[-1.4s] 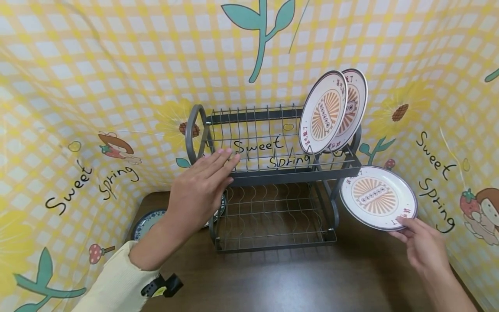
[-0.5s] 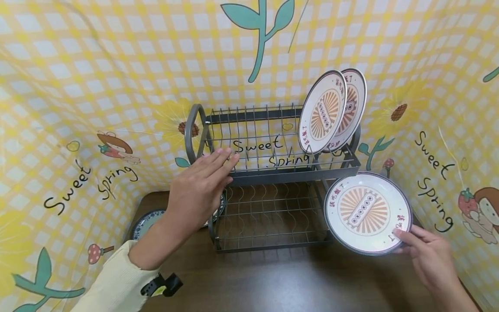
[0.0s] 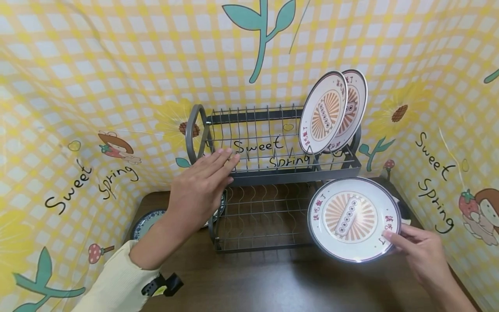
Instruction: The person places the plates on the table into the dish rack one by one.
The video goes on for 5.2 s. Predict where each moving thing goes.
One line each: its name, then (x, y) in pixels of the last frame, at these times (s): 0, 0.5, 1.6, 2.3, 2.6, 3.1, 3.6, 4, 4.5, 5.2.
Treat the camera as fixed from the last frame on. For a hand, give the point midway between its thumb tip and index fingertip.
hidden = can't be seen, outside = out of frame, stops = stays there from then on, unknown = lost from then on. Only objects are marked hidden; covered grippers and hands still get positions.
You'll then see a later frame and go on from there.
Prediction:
white plate with orange sunburst: (353, 219) (342, 222) (344, 149) (345, 91) (328, 81) (308, 94) (302, 103) (300, 110) (299, 110) (306, 113)
right hand: (375, 227) (364, 229) (364, 178) (359, 134) (342, 117) (318, 118) (308, 125) (303, 127) (304, 127) (309, 122)

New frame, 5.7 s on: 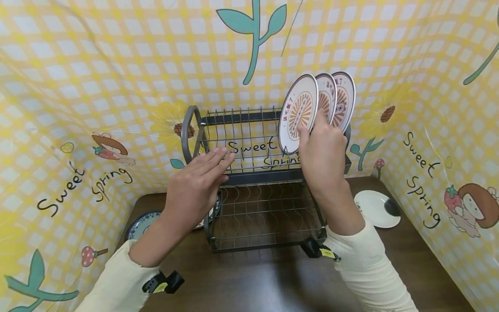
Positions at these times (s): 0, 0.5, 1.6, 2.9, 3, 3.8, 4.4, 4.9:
white plate with teal lettered rim: (214, 208) (214, 208) (214, 208) (214, 208) (214, 208) (197, 206) (196, 205) (184, 202)
right hand: (298, 121) (300, 127) (332, 162) stops

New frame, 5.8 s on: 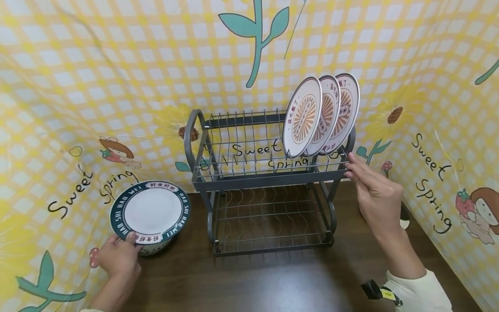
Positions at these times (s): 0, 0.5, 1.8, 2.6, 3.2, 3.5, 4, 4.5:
white plate with teal lettered rim: (150, 212) (157, 220) (224, 216) (250, 214) (265, 218) (263, 219) (270, 218) (315, 163)
left hand: (126, 228) (126, 225) (185, 217) (209, 214) (222, 215) (221, 214) (224, 211) (213, 170)
right hand: (336, 167) (337, 167) (337, 166) (336, 171) (288, 217) (292, 225) (302, 225) (340, 190)

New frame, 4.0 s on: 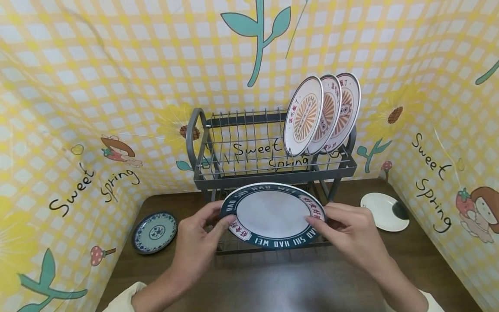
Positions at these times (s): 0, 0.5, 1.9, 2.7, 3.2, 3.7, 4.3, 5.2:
white plate with teal lettered rim: (272, 216) (316, 161) (287, 92) (280, 113) (281, 114) (284, 116) stops
left hand: (225, 209) (215, 169) (224, 167) stops
right hand: (303, 224) (342, 188) (296, 116) (285, 125) (284, 121) (285, 123) (288, 123) (353, 134)

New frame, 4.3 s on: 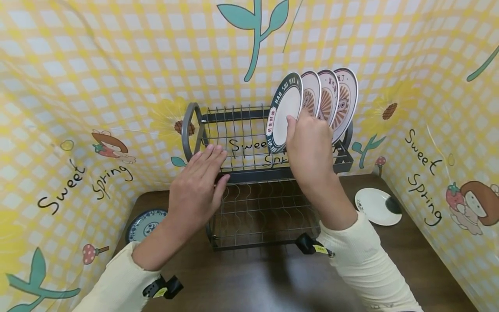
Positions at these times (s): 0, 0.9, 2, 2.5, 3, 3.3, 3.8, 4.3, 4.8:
cream plate with dark green patch: (378, 206) (378, 206) (379, 207) (379, 208) (380, 208) (381, 207) (379, 197) (372, 196) (354, 201)
right hand: (285, 119) (351, 130) (382, 219) (383, 223) (387, 221) (387, 218) (382, 206) (379, 205) (364, 207)

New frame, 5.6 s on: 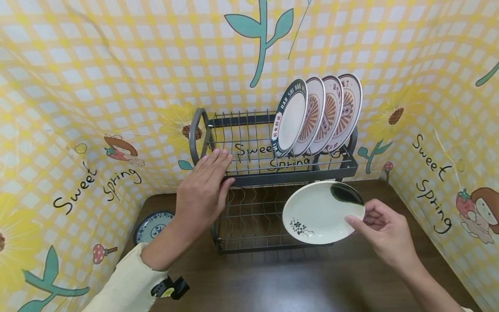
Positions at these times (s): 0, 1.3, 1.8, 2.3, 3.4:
cream plate with dark green patch: (324, 212) (293, 109) (273, 98) (267, 106) (264, 132)
right hand: (342, 217) (312, 141) (282, 123) (270, 109) (264, 115)

